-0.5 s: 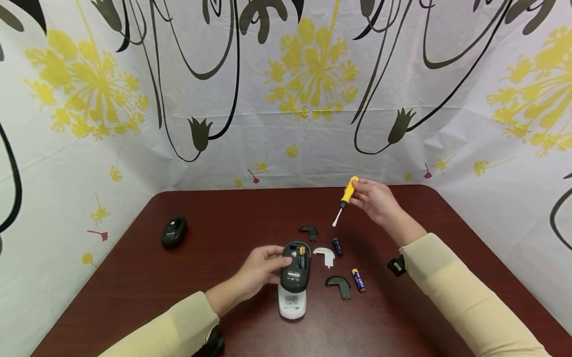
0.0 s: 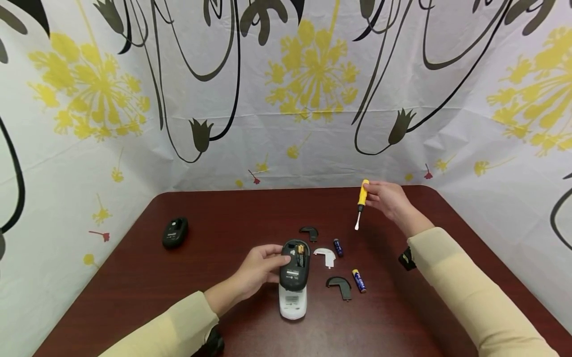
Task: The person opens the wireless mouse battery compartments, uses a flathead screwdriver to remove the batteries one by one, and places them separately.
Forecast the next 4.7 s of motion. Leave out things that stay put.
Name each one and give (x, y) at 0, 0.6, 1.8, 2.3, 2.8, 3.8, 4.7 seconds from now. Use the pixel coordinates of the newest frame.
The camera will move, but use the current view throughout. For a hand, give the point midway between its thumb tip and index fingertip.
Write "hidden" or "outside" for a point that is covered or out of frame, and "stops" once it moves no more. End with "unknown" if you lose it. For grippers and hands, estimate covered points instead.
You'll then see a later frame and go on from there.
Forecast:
yellow-handled flathead screwdriver: (361, 203) (373, 217) (373, 233) stops
right hand: (370, 183) (375, 199) (375, 218) (375, 219) (375, 220) (376, 210) (330, 217)

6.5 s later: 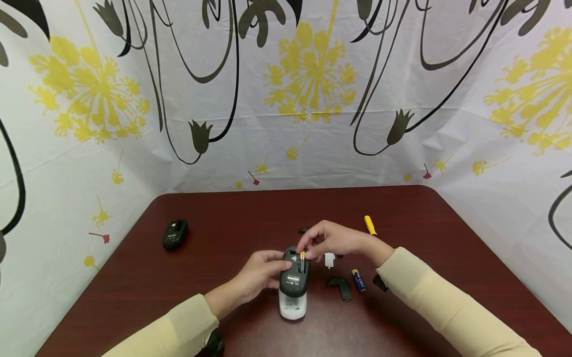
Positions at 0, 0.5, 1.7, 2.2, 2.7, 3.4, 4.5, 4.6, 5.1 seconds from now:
dark gray wireless mouse: (295, 272) (295, 271) (291, 269) (290, 269) (282, 261) (259, 241) (229, 228) stops
black and gold battery: (302, 261) (302, 254) (333, 212) (333, 217) (333, 224) stops
left hand: (297, 263) (297, 263) (293, 261) (291, 260) (283, 253) (258, 234) (228, 219) stops
right hand: (307, 255) (307, 246) (339, 203) (340, 211) (338, 218) stops

